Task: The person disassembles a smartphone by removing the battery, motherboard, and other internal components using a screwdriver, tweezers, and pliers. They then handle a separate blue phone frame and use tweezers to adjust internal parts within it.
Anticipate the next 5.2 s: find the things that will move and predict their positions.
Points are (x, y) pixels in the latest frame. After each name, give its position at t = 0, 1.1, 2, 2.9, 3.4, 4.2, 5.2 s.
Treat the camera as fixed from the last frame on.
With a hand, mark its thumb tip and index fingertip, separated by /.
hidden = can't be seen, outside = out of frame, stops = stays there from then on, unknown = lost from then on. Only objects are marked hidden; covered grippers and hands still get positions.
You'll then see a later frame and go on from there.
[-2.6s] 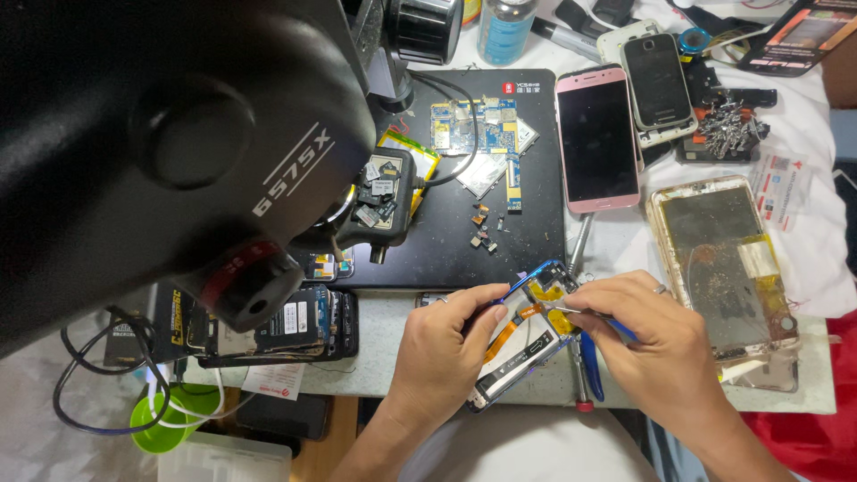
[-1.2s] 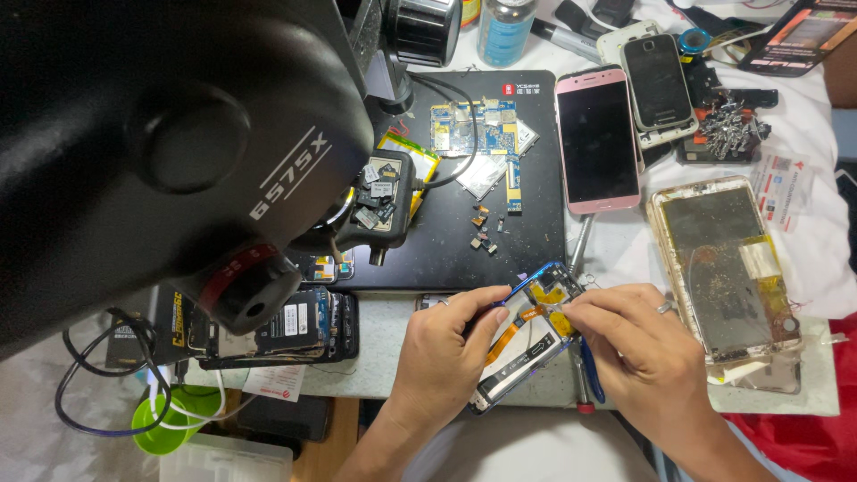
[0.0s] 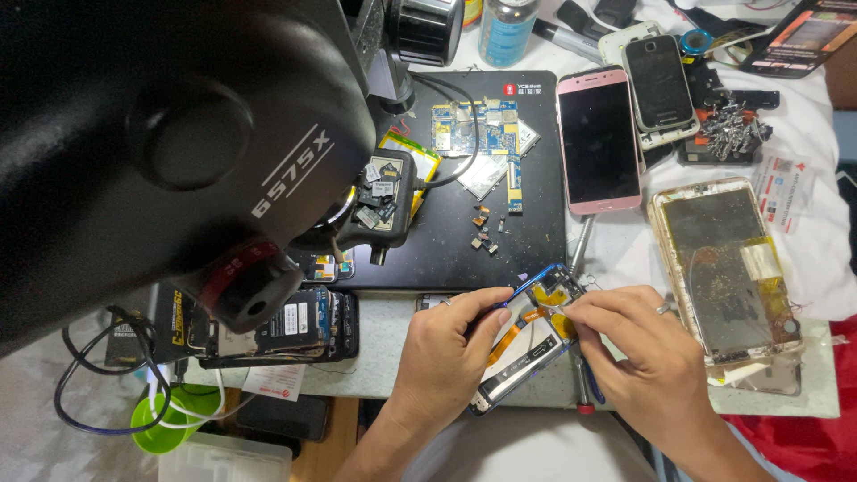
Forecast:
curved metal tweezers: (558, 309) (562, 310) (589, 303) stops
right hand: (583, 334)/(575, 306) (587, 335)/(577, 308) (591, 318)/(592, 290) (590, 315)/(603, 301) (591, 315)/(604, 308) (594, 313)/(602, 306) (594, 311)/(596, 305)

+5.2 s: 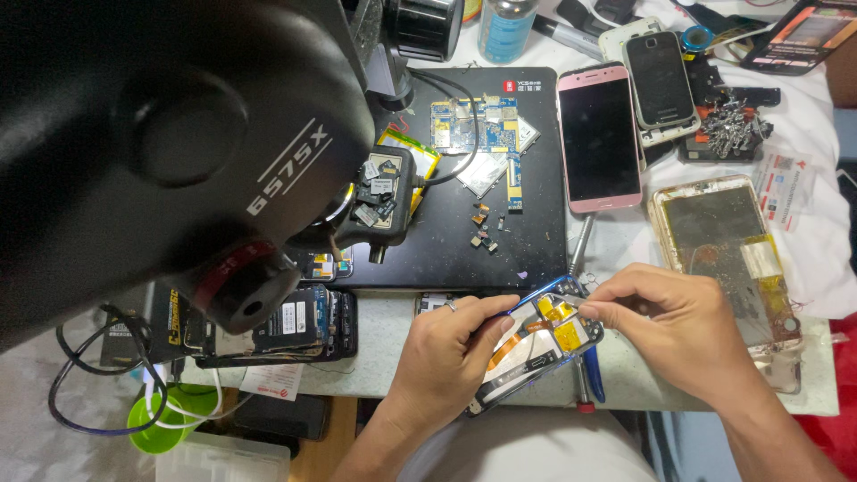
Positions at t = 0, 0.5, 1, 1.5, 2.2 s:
blue phone frame: (530, 345) (528, 345) (526, 336) (528, 331) (538, 325)
curved metal tweezers: (587, 303) (585, 302) (583, 306) (587, 312) (639, 286)
right hand: (593, 310)/(595, 303) (592, 311)/(592, 302) (593, 315)/(590, 308) (597, 315)/(595, 309) (601, 298)/(592, 281)

